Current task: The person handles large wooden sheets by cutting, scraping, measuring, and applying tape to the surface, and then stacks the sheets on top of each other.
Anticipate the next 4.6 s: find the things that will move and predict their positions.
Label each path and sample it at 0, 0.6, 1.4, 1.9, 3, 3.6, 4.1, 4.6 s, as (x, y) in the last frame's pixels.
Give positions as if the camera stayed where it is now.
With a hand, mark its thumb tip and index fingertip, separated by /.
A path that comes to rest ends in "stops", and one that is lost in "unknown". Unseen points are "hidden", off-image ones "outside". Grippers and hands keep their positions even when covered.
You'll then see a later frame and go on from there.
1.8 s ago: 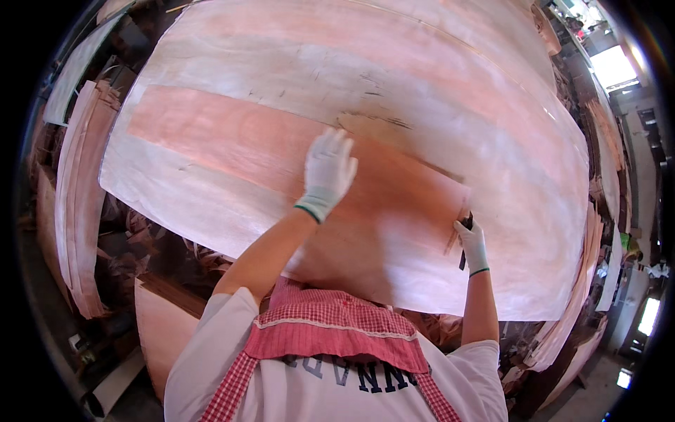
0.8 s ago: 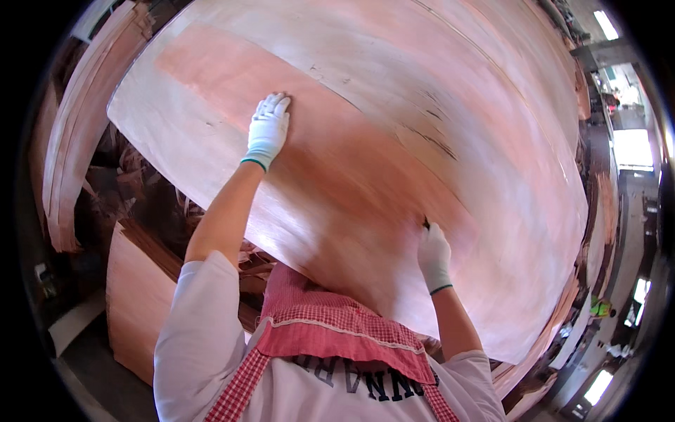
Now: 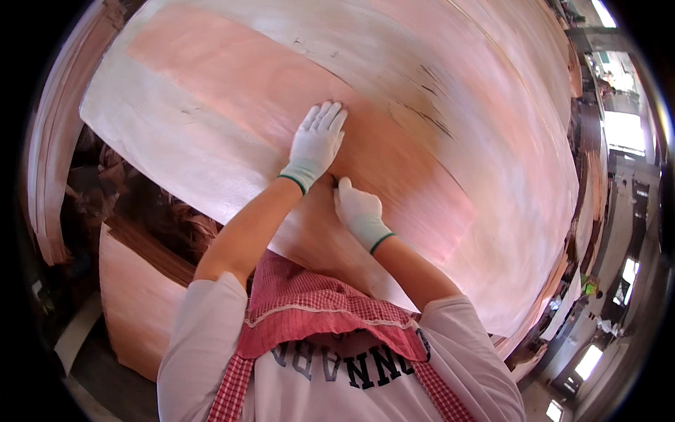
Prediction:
black utility knife: (336, 184) (414, 227) (318, 82) (386, 130) (483, 232) (482, 256) (522, 282) hidden
long pink veneer strip: (311, 127) (311, 127) (311, 127) (311, 127) (311, 127) (341, 132) (341, 129) (322, 60)
left hand: (335, 127)/(338, 109) (333, 130)/(337, 112) (272, 102)/(267, 61) (337, 127)/(334, 88) (413, 207)/(421, 182) (418, 208)/(421, 189) (320, 135)/(322, 126) (320, 127)/(315, 125)
right hand: (339, 194)/(346, 193) (417, 229)/(420, 223) (274, 95)/(279, 90) (389, 134)/(397, 132) (477, 232)/(479, 232) (478, 249)/(482, 250) (510, 271)/(513, 269) (637, 332)/(633, 322)

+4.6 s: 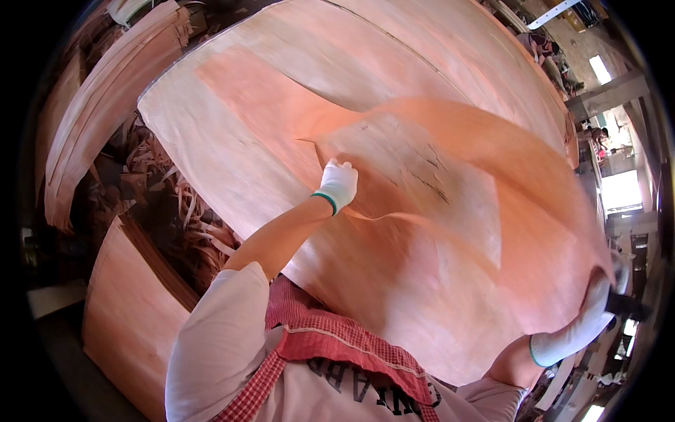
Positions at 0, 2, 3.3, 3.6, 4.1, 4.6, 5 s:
black utility knife: (624, 306) (541, 297) (447, 228) (467, 194) (429, 148) (499, 230) (491, 210)
long pink veneer strip: (401, 114) (440, 183) (430, 166) (430, 166) (430, 166) (430, 166) (435, 178)
left hand: (350, 181)/(346, 180) (400, 136)/(403, 128) (393, 125)/(394, 110) (395, 127)/(395, 106) (396, 125)/(397, 109) (388, 124)/(391, 108) (389, 132)/(394, 128)
right hand: (605, 267)/(598, 265) (549, 288)/(556, 292) (454, 239)/(454, 234) (466, 197)/(468, 198) (434, 155)/(438, 155) (492, 227)/(496, 228) (488, 213)/(492, 214)

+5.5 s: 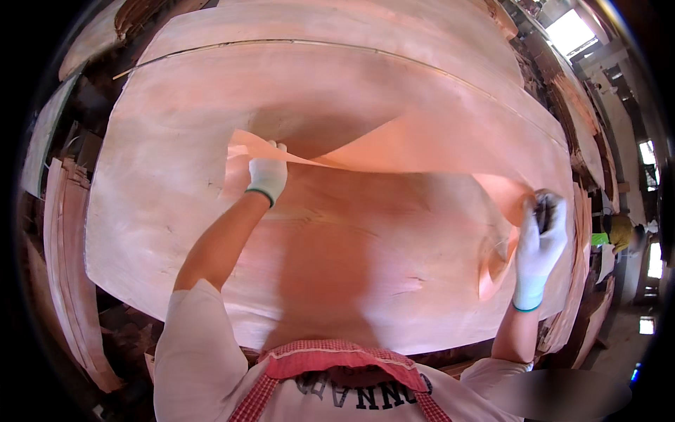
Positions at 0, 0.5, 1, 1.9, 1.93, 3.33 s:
black utility knife: (542, 213) (549, 260) (517, 357) hidden hidden (412, 344)
long pink veneer strip: (374, 156) (432, 148) (503, 317) (430, 388) (430, 388) hidden
left hand: (279, 157)/(278, 152) (275, 202)/(279, 198) (472, 340)/(483, 321) (386, 378)/(390, 369) (385, 379)/(388, 370) unknown
right hand: (528, 204)/(535, 201) (546, 258)/(550, 254) (507, 355)/(516, 339) (463, 382)/(470, 379) (464, 377)/(469, 373) (397, 337)/(399, 337)

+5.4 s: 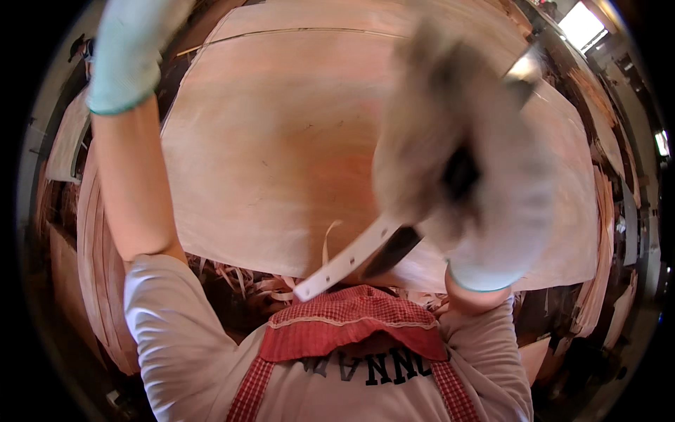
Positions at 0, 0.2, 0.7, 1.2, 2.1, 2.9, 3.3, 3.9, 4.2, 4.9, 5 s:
black utility knife: (456, 179) (352, 245) (336, 253) (383, 260) (302, 200) (440, 270) (480, 255) (510, 226) (449, 196) (415, 205) (414, 206)
white perforated tape strip: (353, 253) (324, 210) (326, 210) (382, 222) (306, 219) (452, 240) (485, 252) (505, 231) (461, 185) (415, 168) (414, 168)
right hand: (426, 82)/(412, 97) (334, 212)/(333, 226) (330, 218)/(329, 224) (380, 234)/(377, 240) (297, 202)/(300, 205) (451, 243)/(446, 247) (485, 231)/(481, 237) (502, 214)/(500, 217) (445, 194)/(447, 191) (411, 181)/(409, 188) (410, 180)/(408, 187)

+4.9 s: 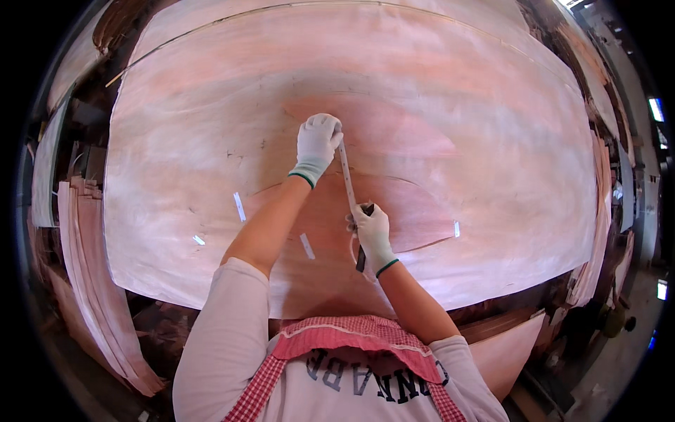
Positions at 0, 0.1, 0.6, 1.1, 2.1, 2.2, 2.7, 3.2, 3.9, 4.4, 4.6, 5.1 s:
black utility knife: (364, 234) (363, 235) (407, 190) (420, 232) (322, 178) (314, 175) (381, 126) (414, 144) (465, 198) (444, 153) (452, 232) (385, 300)
white perforated tape strip: (351, 200) (350, 202) (394, 218) (384, 229) (293, 139) (290, 129) (352, 94) (392, 119) (460, 169) (440, 160) (432, 156) hidden
left hand: (340, 135)/(336, 129) (340, 144)/(336, 131) (338, 157)/(327, 128) (346, 216)/(357, 201) (280, 107)/(276, 97) (281, 96)/(278, 87) (302, 110)/(297, 88) (382, 116)/(383, 104) (450, 171)/(461, 156) (419, 156)/(435, 144) (414, 145)/(422, 136) (184, 293)/(179, 282)
right hand: (355, 204)/(355, 211) (355, 203)/(354, 211) (386, 181)/(391, 187) (418, 189)/(414, 186) (303, 158)/(306, 165) (298, 147)/(301, 154) (362, 108)/(366, 116) (398, 119)/(400, 127) (460, 163)/(456, 170) (434, 154)/(443, 152) (444, 202)/(444, 204) (372, 284)/(365, 286)

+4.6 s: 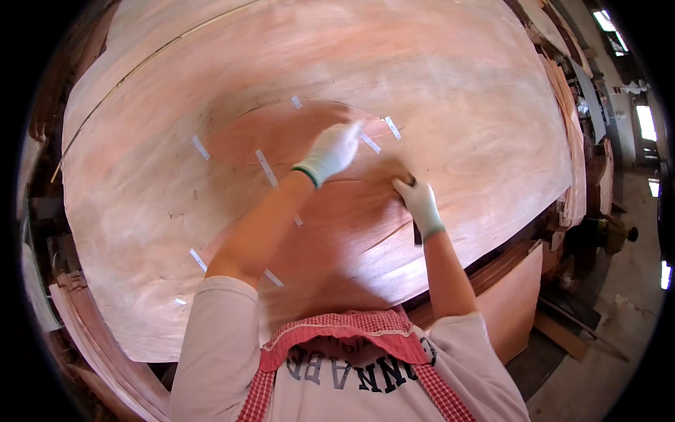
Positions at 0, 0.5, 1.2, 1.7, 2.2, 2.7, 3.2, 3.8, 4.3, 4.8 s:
black utility knife: (415, 211) (362, 304) outside outside (109, 365) (143, 378) outside outside (272, 419) (273, 394)
left hand: (348, 138)/(354, 124) (187, 347)/(179, 339) (256, 396)/(254, 391) (207, 400)/(206, 395) (165, 386)/(166, 382) (133, 356)/(134, 351) (119, 338)/(113, 328) (138, 323)/(128, 314) stops
right hand: (398, 184)/(399, 185) (344, 294)/(339, 296) unknown

